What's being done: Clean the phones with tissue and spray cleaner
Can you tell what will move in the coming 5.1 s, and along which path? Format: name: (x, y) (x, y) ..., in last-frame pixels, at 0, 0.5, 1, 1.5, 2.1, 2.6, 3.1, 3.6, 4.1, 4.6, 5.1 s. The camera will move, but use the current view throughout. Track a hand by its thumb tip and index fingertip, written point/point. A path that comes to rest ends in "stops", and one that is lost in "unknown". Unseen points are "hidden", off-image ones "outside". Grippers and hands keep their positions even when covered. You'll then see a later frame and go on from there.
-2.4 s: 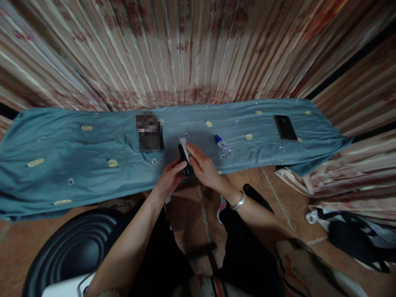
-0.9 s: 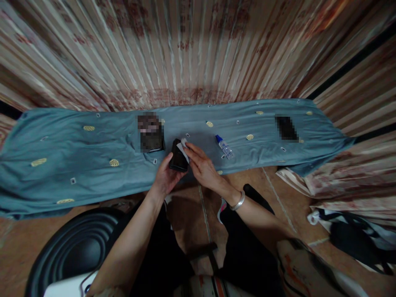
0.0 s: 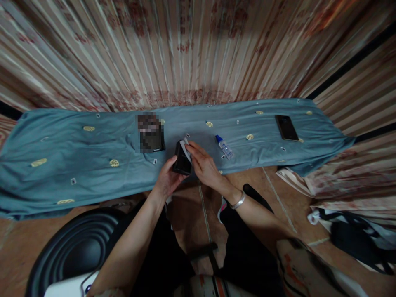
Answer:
black flip phone: (182, 160) (183, 161) (182, 160) (183, 162) (180, 159) (183, 160) (181, 155) (173, 150) (173, 150) (178, 152) (189, 160)
folded white tissue: (185, 150) (184, 149) (185, 150) (184, 149) (184, 150) (185, 148) (186, 147) (182, 156) (180, 161) (184, 157) (190, 151)
left hand: (178, 156)/(182, 156) (179, 157)/(184, 156) (178, 155)/(182, 156) (180, 157)/(184, 157) (176, 155)/(181, 154) (180, 157)/(184, 156) (180, 156)/(184, 152) (172, 151)/(176, 149) (175, 152)/(180, 151) (183, 157)/(183, 150) (193, 164)/(190, 154)
right hand: (193, 158)/(181, 145) (192, 158)/(181, 145) (192, 158)/(181, 146) (192, 158)/(182, 145) (192, 159)/(180, 146) (191, 155)/(181, 142) (190, 154)/(181, 143) (187, 162)/(178, 153) (181, 164)/(174, 158) (186, 159)/(180, 150) (191, 151)/(187, 143)

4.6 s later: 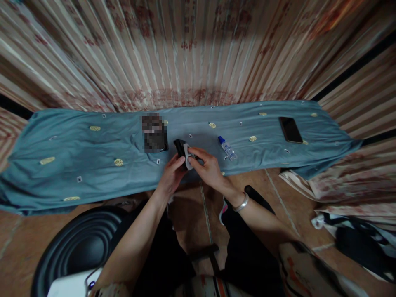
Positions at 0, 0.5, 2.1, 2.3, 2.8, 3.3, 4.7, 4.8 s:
black flip phone: (181, 153) (192, 160) (200, 162) (197, 158) (186, 155) (178, 152) (172, 151) (173, 151)
folded white tissue: (187, 157) (193, 151) (196, 149) (202, 155) (195, 158) (191, 161) (185, 159) (185, 159)
left hand: (186, 157)/(186, 150) (196, 164)/(193, 155) (202, 176)/(196, 158) (199, 169)/(195, 155) (187, 157)/(188, 155) (176, 150)/(180, 152) (181, 155)/(178, 152) (181, 155)/(177, 152)
right hand: (189, 159)/(183, 150) (195, 152)/(190, 144) (200, 146)/(197, 152) (197, 147)/(195, 153) (191, 153)/(189, 158) (192, 159)/(184, 160) (188, 161)/(180, 153) (188, 161)/(181, 154)

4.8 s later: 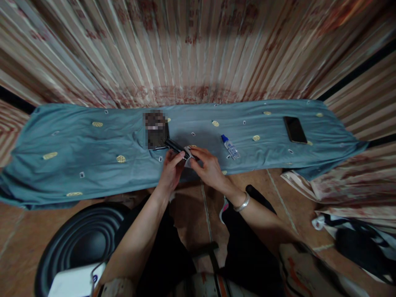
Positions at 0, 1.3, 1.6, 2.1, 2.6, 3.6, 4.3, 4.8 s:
black flip phone: (176, 149) (176, 149) (181, 148) (185, 148) (187, 148) (185, 149) (195, 163) (195, 162)
folded white tissue: (188, 157) (187, 158) (188, 157) (192, 155) (192, 157) (191, 157) (196, 149) (198, 147)
left hand: (184, 153)/(180, 150) (181, 151)/(174, 149) (188, 154)/(183, 150) (186, 157)/(184, 149) (197, 164)/(187, 148) (195, 164)/(185, 148) (203, 173)/(195, 154) (202, 172)/(195, 154)
right hand: (191, 159)/(183, 152) (189, 159)/(182, 154) (190, 158)/(183, 152) (192, 156)/(186, 150) (193, 154)/(189, 151) (192, 156)/(186, 152) (201, 147)/(192, 144) (202, 146)/(194, 143)

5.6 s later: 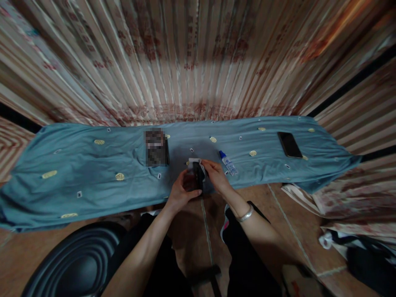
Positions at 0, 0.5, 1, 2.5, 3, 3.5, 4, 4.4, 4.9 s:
black flip phone: (195, 177) (192, 174) (187, 174) (180, 169) (184, 170) (188, 172) (192, 171) stops
folded white tissue: (199, 164) (198, 171) (196, 177) (196, 189) (194, 173) (198, 175) (203, 178) (203, 170) (199, 163)
left hand: (202, 191)/(192, 170) (196, 184)/(188, 166) (193, 183)/(187, 167) (187, 178)/(174, 158) (195, 180)/(181, 160) (197, 183)/(189, 164) (185, 172)/(183, 164) (188, 172)/(187, 165) (186, 170)/(186, 164)
right hand: (200, 161)/(194, 164) (196, 166)/(192, 171) (193, 170)/(191, 177) (195, 181)/(193, 184) (194, 177)/(188, 169) (195, 175)/(191, 175) (198, 171)/(197, 172) (199, 169)/(195, 168) (201, 171)/(194, 163)

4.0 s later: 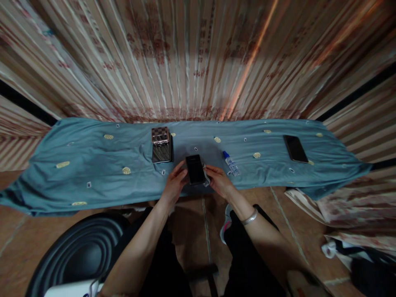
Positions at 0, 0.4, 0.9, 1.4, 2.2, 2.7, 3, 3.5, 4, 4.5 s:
black flip phone: (195, 169) (196, 169) (194, 168) (190, 170) (195, 175) (191, 164) (192, 165) (187, 166) (192, 170) (195, 175)
folded white tissue: (206, 176) (206, 168) (202, 162) (192, 167) (197, 163) (187, 172) (188, 173) (190, 174) (193, 170) (195, 164)
left hand: (188, 170)/(187, 162) (191, 170)/(191, 163) (190, 168)/(190, 162) (188, 168)/(190, 163) (195, 171)/(195, 165) (187, 166)/(188, 161) (187, 167)/(188, 162) (187, 165)/(182, 156) (189, 166)/(190, 160) (193, 169)/(194, 163)
right hand: (202, 169)/(200, 170) (203, 167)/(198, 166) (204, 169)/(197, 161) (197, 176)/(188, 164) (203, 171)/(195, 158) (193, 182)/(184, 170) (192, 182)/(186, 170) (194, 180)/(186, 169) (198, 177)/(189, 164) (202, 176)/(191, 167)

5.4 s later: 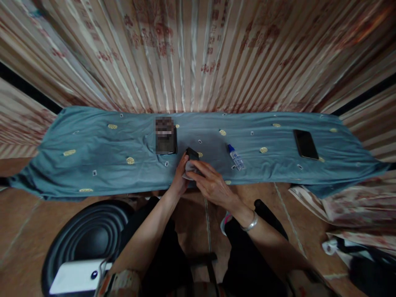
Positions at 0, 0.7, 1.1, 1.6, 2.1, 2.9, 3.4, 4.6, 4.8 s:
black flip phone: (192, 159) (187, 159) (188, 158) (199, 165) (201, 174) (189, 163) (189, 163) (208, 170) (208, 172)
folded white tissue: (189, 169) (209, 157) (200, 168) (209, 159) (208, 164) (194, 168) (194, 165) (226, 150) (224, 150)
left hand: (188, 156)/(192, 153) (180, 152)/(188, 154) (180, 154)/(187, 153) (195, 160)/(200, 154) (200, 166)/(201, 158) (186, 158)/(189, 155) (188, 158)/(189, 154) (202, 172)/(208, 171) (202, 174)/(208, 173)
right hand: (199, 179)/(183, 174) (214, 162)/(205, 156) (201, 168)/(193, 164) (210, 159)/(204, 153) (209, 162)/(202, 157) (194, 176)/(189, 165) (197, 172)/(189, 162) (224, 145)/(221, 148) (220, 145)/(218, 148)

